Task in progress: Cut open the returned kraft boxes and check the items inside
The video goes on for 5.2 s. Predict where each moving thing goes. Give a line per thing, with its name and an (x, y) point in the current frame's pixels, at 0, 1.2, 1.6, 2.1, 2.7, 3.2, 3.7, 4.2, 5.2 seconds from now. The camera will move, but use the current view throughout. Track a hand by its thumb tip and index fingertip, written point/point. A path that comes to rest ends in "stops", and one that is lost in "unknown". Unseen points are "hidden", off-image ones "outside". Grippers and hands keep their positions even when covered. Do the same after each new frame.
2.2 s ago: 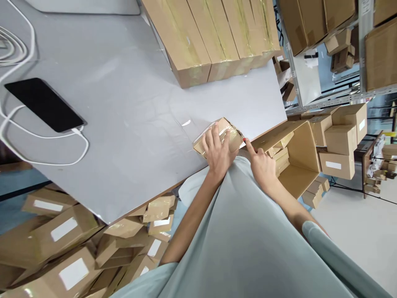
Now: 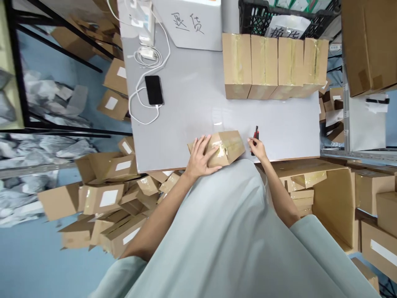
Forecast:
small taped kraft box: (220, 149) (237, 141) (238, 139) (236, 139) (239, 139) (234, 140) (224, 143) (224, 143) (217, 145)
red and black utility knife: hidden (242, 140) (230, 143) (227, 141) (243, 140) (284, 139) (251, 136) (251, 135) (248, 141)
left hand: (223, 165)/(219, 148) (218, 146)/(218, 146) (218, 146)/(218, 146) (218, 145)/(218, 145) (218, 146)/(218, 145) (212, 145)/(212, 145) (201, 146)/(200, 148) (202, 141)/(200, 148) unknown

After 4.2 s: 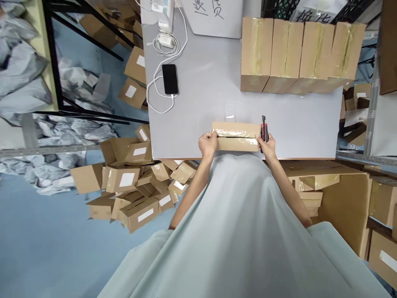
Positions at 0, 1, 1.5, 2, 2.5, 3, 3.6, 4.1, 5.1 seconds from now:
small taped kraft box: (236, 137) (228, 139) (220, 134) (253, 135) (242, 136) stops
red and black utility knife: (264, 131) (260, 136) (248, 134) (280, 130) (262, 127) (247, 144) (234, 148) (236, 155) (263, 155)
right hand: (255, 134)/(262, 138) (257, 135)/(256, 139) (245, 135)/(245, 137) (275, 136)/(277, 131) (259, 133)/(260, 124) (247, 152)/(249, 138) (235, 159)/(235, 143) (243, 171)/(239, 153) (266, 165)/(264, 150)

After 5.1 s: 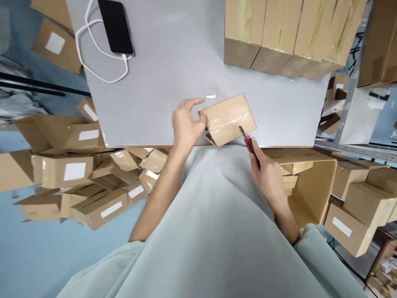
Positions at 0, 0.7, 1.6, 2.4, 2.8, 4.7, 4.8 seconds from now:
small taped kraft box: (228, 120) (226, 115) (232, 123) (236, 123) (233, 122) (221, 118) (221, 118)
red and black utility knife: (249, 145) (256, 119) (260, 126) (275, 124) (270, 135) (271, 144) (271, 144)
left hand: (211, 110)/(210, 103) (246, 123)/(247, 118) (250, 126)/(251, 127) (227, 121)/(222, 103) (204, 127)/(204, 118) (186, 110)/(188, 110) (184, 110)/(187, 111)
right hand: (252, 157)/(251, 139) (256, 133)/(258, 114) (259, 143)/(263, 122) (274, 129)/(272, 131) (274, 128)/(275, 126) (252, 117)/(250, 116) (253, 114)/(251, 112)

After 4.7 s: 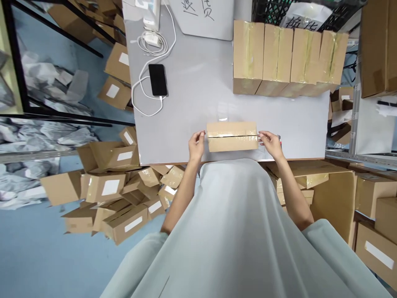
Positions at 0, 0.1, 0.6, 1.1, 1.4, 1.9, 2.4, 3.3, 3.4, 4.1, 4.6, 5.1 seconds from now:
green and pink product box: hidden hidden hidden hidden (233, 139) (233, 139) (233, 139) (233, 139) (233, 139) (240, 137) (238, 136) (240, 132)
left hand: (204, 133)/(205, 132) (202, 133)/(204, 134) (212, 143)/(211, 137) (208, 143)/(204, 138) (209, 154)/(205, 145) (212, 162)/(208, 150) (215, 154)/(206, 150) (203, 145)/(202, 132) (199, 146)/(198, 133) (225, 141)/(229, 128) (224, 142)/(230, 129) (225, 136)/(233, 124)
right hand: (258, 134)/(257, 133) (259, 132)/(257, 130) (252, 134)/(250, 123) (249, 137)/(247, 125) (249, 134)/(245, 124) (248, 123)/(246, 118) (246, 116)/(246, 117) (263, 141)/(264, 132) (264, 143)/(266, 133) (254, 138)/(250, 136) (248, 143)/(246, 131) (249, 140)/(250, 127)

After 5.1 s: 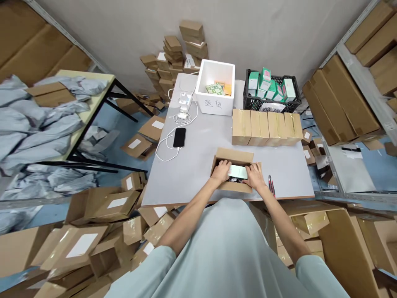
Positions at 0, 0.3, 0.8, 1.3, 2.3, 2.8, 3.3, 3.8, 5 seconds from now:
green and pink product box: (237, 171) (231, 165) (204, 178) (195, 187) (177, 198) (184, 193) (191, 185) (200, 174) (199, 178)
left hand: (226, 176)/(232, 167) (219, 169)/(220, 147) (199, 162)/(203, 152) (198, 174)/(200, 161) (180, 176)/(190, 165) (191, 177)/(193, 165) (192, 170)/(195, 156) (205, 162)/(202, 151) (198, 166)/(194, 154)
right hand: (245, 179)/(245, 168) (247, 174)/(250, 162) (214, 194)/(218, 189) (197, 209)/(212, 189) (187, 218)/(200, 202) (192, 214)/(213, 189) (199, 205)/(205, 190) (207, 192)/(220, 174) (204, 194)/(221, 171)

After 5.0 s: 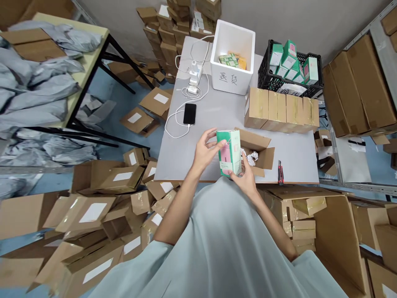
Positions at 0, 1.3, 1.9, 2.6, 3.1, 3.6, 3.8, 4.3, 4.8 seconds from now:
green and pink product box: (229, 152) (224, 160) (224, 153) (223, 155) (220, 160) (221, 154) (219, 157) (218, 154) (221, 159)
left hand: (225, 141)/(217, 129) (217, 146)/(218, 135) (216, 138)/(210, 124) (223, 145)/(217, 134) (215, 146)/(215, 135) (219, 144)/(211, 131) (212, 145)/(209, 131) (217, 147)/(209, 133) (209, 161)/(221, 156)
right hand: (227, 170)/(241, 150) (228, 179)/(230, 162) (224, 173)/(234, 154) (221, 176)/(234, 155) (223, 179)/(228, 158) (220, 174)/(233, 155) (223, 176)/(229, 158) (216, 177)/(231, 155) (223, 178)/(228, 158)

